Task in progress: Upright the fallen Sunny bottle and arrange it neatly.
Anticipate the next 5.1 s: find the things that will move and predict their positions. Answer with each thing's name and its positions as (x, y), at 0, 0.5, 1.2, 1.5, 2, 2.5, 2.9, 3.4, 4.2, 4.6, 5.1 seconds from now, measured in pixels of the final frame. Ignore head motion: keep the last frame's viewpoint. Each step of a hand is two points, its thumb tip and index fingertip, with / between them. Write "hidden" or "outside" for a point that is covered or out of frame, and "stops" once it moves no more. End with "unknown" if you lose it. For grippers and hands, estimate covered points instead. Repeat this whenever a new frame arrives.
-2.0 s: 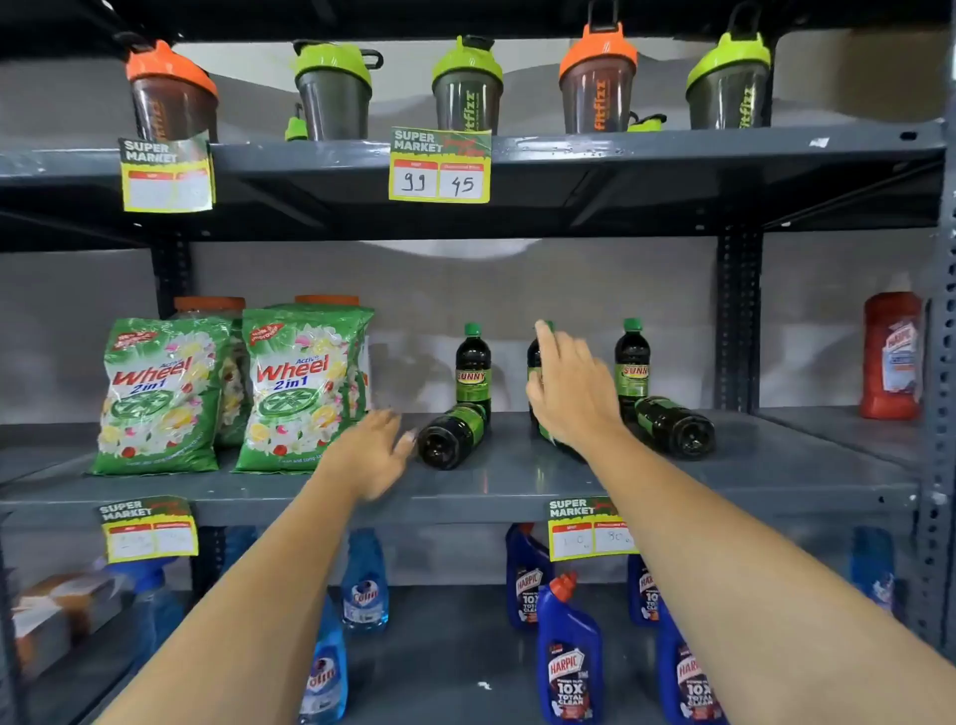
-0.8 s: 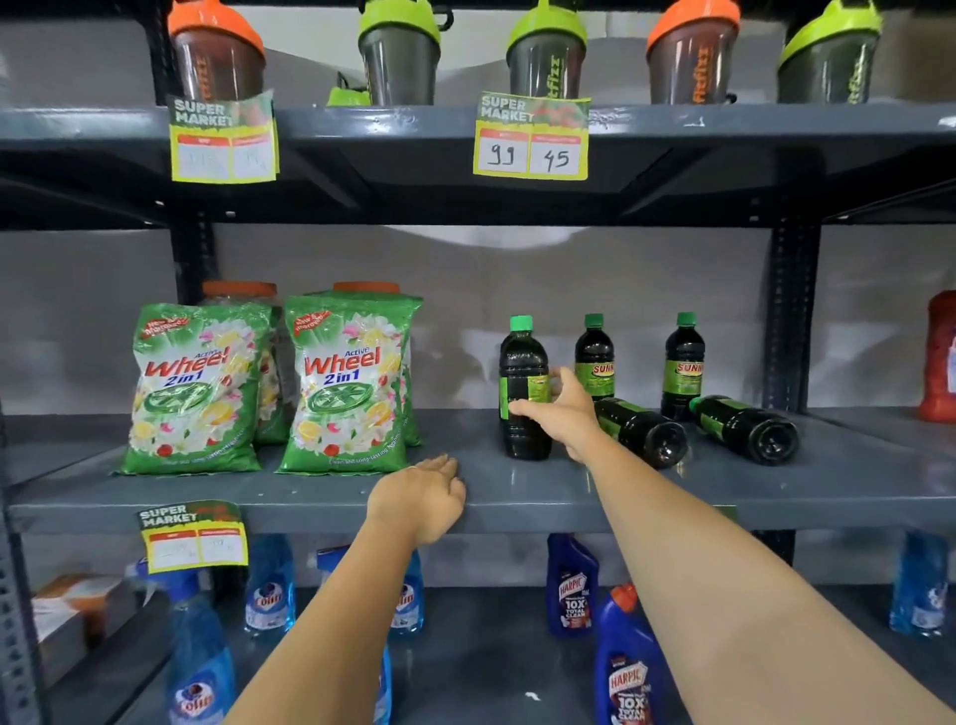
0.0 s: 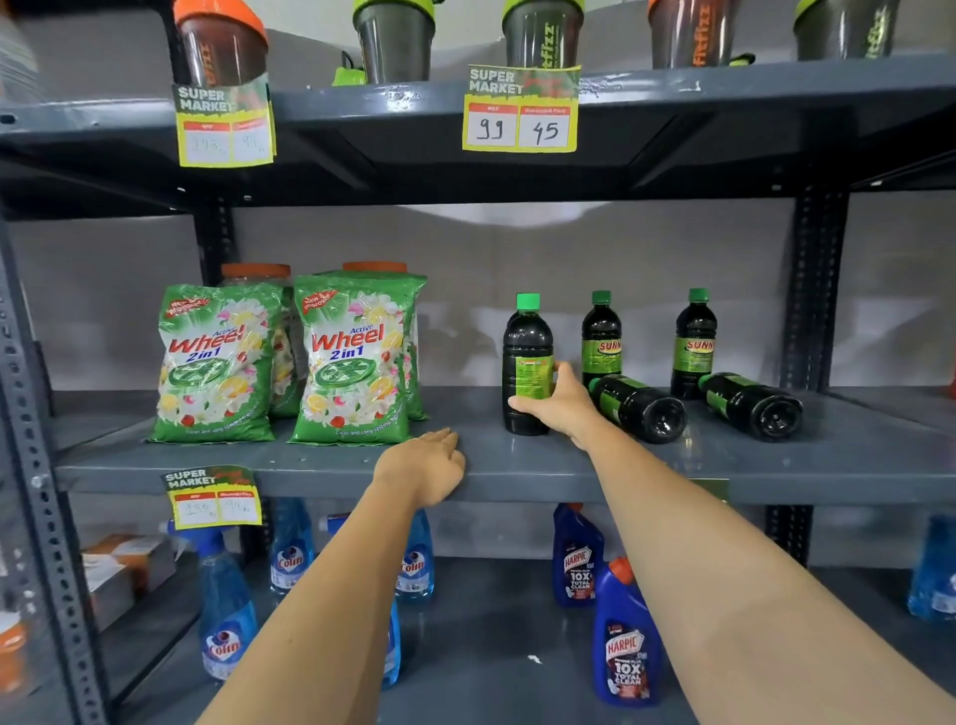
dark Sunny bottle with green cap: (639, 408) (639, 408) (639, 408) (639, 408) (639, 408) (639, 408) (639, 408) (640, 411) (628, 362) stops
left hand: (454, 446)/(452, 426) (456, 445)/(455, 430) (455, 446)/(456, 431) (454, 446)/(455, 432) (454, 447)/(451, 440) (454, 445)/(452, 438) (553, 465)/(561, 447) (649, 473)/(628, 468) stops
right hand: (510, 401)/(540, 371) (517, 415)/(537, 384) (510, 415)/(548, 386) (505, 418)/(537, 387) (510, 434)/(543, 395) (511, 446)/(545, 397) (654, 339)/(657, 347) (603, 388)/(633, 392) (605, 384)/(644, 365) (607, 394)/(641, 367) (603, 398)/(633, 371)

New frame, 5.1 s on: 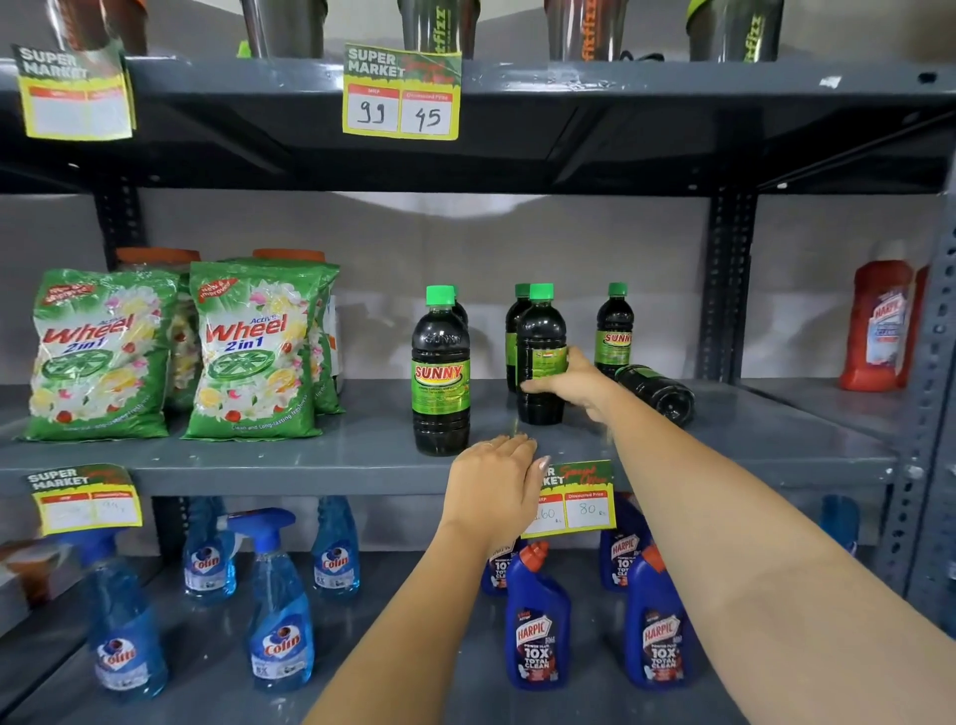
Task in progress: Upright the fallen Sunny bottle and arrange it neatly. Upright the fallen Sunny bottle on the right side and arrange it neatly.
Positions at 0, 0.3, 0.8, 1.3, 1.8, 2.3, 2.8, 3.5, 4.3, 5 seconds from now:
dark Sunny bottle with green cap: (654, 395) (654, 395) (654, 395) (654, 395) (654, 395) (654, 395) (654, 395) (664, 400) (651, 351) (651, 351)
left hand: (542, 458)/(531, 452) (541, 457)/(530, 455) (539, 459)/(530, 451) (540, 456)/(529, 451) (542, 456)/(527, 450) (542, 455)/(521, 456) (538, 448)/(521, 456) (709, 486)/(664, 450) (684, 478)/(667, 454) (689, 480)/(667, 454)
right hand: (511, 389)/(546, 362) (511, 389)/(557, 361) (515, 396)/(546, 364) (503, 400)/(546, 374) (510, 421)/(543, 380) (513, 431)/(545, 389) (652, 318)/(694, 312) (635, 366)/(652, 390) (632, 387)/(665, 359) (629, 393)/(653, 367)

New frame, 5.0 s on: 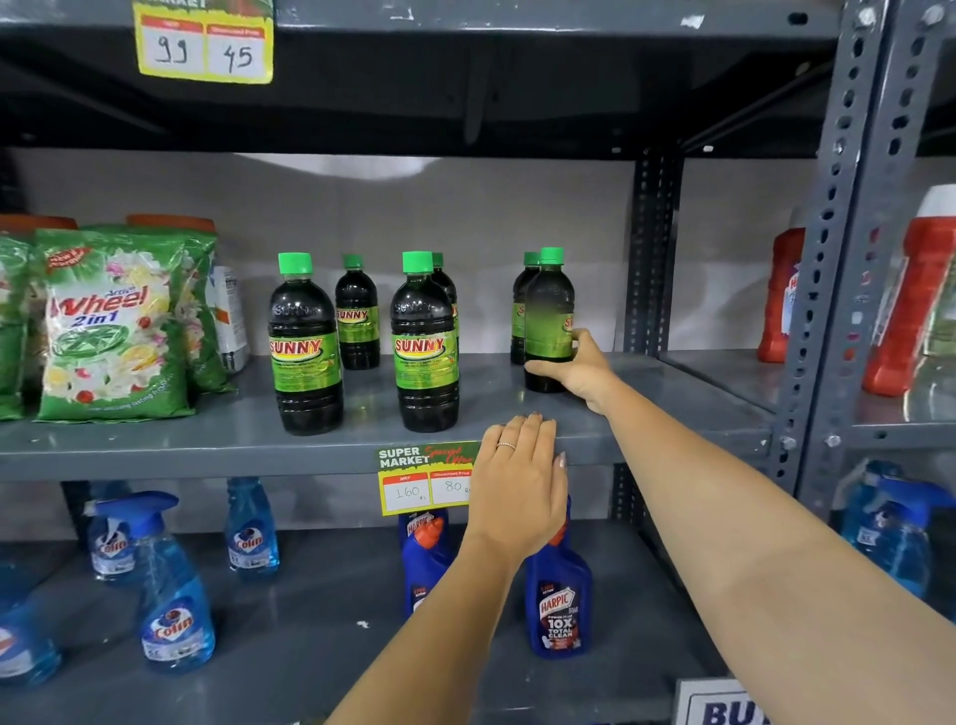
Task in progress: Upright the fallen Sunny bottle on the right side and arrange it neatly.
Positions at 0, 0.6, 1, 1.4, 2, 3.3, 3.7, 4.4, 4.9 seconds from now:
dark Sunny bottle with green cap: (548, 323) (544, 324) (542, 324) (542, 325) (548, 336) (556, 339) stops
left hand: (557, 456)/(545, 429) (558, 457)/(546, 429) (560, 456)/(546, 428) (565, 457)/(545, 427) (559, 457)/(540, 428) (555, 457)/(524, 415) (518, 442)/(498, 425) (473, 413)/(451, 376) (452, 397)/(411, 368)
right hand: (525, 367)/(557, 339) (522, 364)/(551, 338) (517, 371)/(549, 349) (514, 367)/(541, 351) (515, 389)/(550, 357) (517, 395)/(553, 362) (517, 396)/(555, 362) (523, 384)/(573, 333) (526, 395)/(568, 340)

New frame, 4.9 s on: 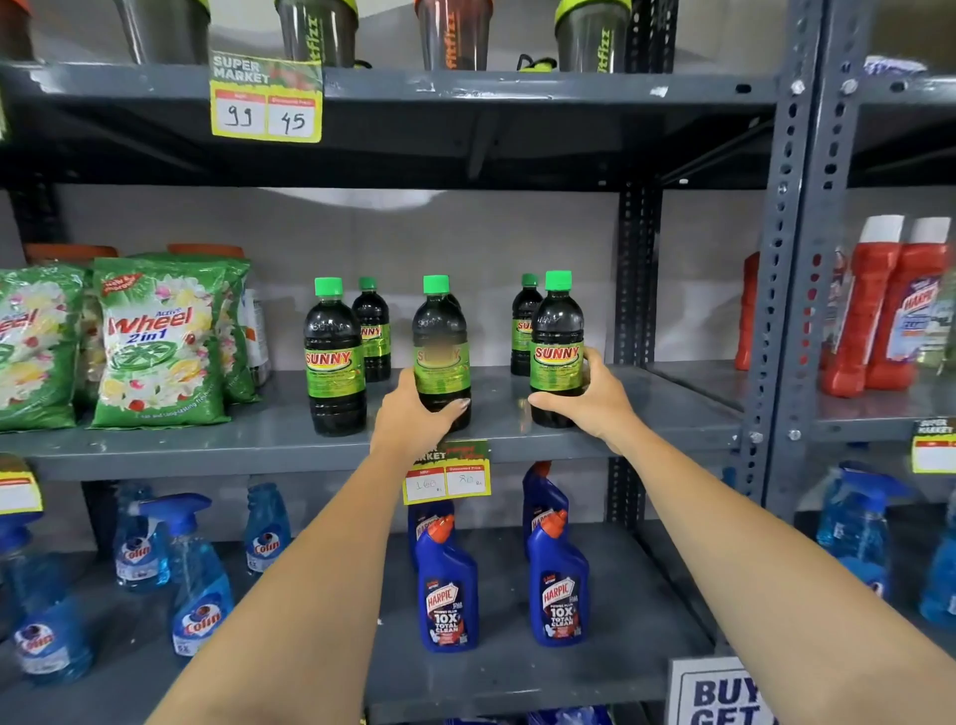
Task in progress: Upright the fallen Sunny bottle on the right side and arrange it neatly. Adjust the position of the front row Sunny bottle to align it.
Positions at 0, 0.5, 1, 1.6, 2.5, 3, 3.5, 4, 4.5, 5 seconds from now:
left hand: (464, 401)/(427, 377) (482, 405)/(441, 375) (477, 408)/(450, 377) (370, 363)/(354, 349) (366, 417)/(337, 398) (364, 417)/(338, 399) (367, 419)/(339, 395) (357, 411)/(312, 377) (470, 402)/(425, 351) (471, 406)/(432, 384)
right hand: (530, 398)/(564, 351) (536, 400)/(563, 352) (538, 403)/(551, 357) (555, 358)/(582, 324) (426, 411)/(463, 363) (417, 415)/(449, 365) (415, 414)/(449, 365) (416, 397)/(467, 352) (539, 369)/(581, 355) (532, 397)/(562, 370)

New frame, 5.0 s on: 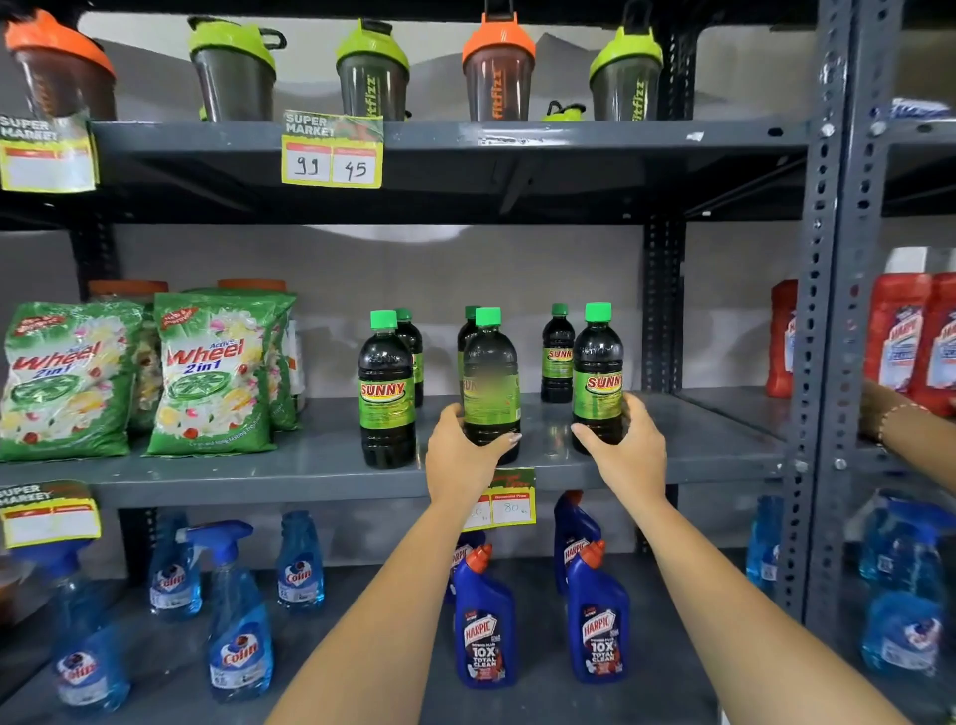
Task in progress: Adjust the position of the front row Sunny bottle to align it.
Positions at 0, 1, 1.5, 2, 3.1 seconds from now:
left hand: (515, 435)/(476, 413) (526, 430)/(481, 420) (527, 432)/(488, 422) (505, 419)/(457, 401) (410, 445)/(380, 426)
right hand: (575, 426)/(604, 399) (568, 428)/(607, 402) (570, 429)/(606, 398) (589, 411)/(645, 383) (469, 446)/(500, 418)

